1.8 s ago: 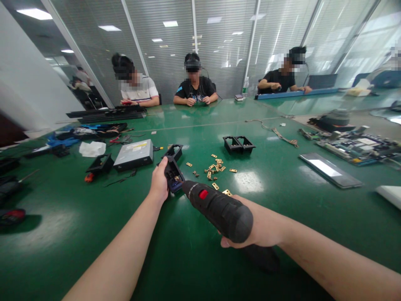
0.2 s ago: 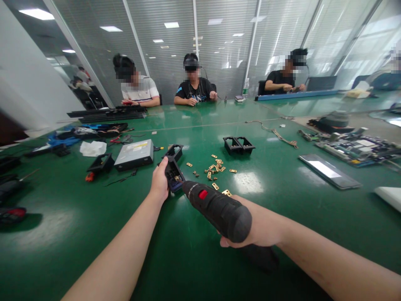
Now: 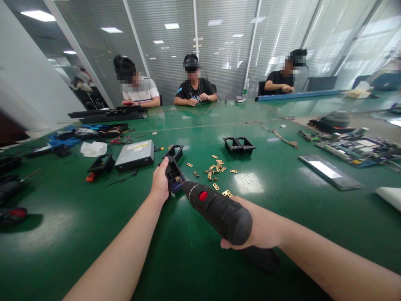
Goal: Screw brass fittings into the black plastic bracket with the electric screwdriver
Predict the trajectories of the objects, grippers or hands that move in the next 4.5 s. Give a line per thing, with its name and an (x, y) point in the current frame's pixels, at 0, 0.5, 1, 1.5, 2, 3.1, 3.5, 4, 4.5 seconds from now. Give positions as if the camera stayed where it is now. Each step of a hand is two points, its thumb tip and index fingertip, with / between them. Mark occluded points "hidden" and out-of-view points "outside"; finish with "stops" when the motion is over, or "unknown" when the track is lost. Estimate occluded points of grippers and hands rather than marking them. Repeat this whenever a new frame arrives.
right hand: (216, 272)/(220, 235) (215, 275)/(220, 233) (215, 275)/(221, 234) (214, 274)/(221, 234) (219, 269)/(221, 235) (223, 261)/(218, 234) (222, 264)/(217, 234) (220, 263)/(219, 233) (220, 283)/(220, 234)

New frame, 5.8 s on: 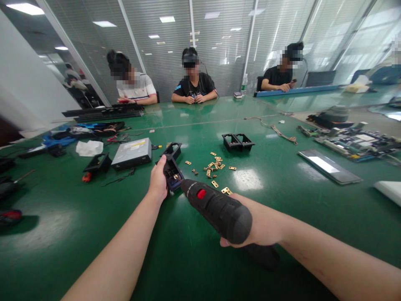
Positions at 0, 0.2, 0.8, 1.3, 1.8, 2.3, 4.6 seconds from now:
black electric screwdriver with red switch: (219, 211) (219, 211) (219, 210) (220, 211) (219, 210) (220, 211) (225, 199)
right hand: (217, 272)/(217, 231) (219, 265)/(217, 231) (222, 258)/(217, 230) (222, 258)/(219, 232) (219, 259)/(219, 231) (221, 273)/(218, 231) (223, 243)/(217, 221)

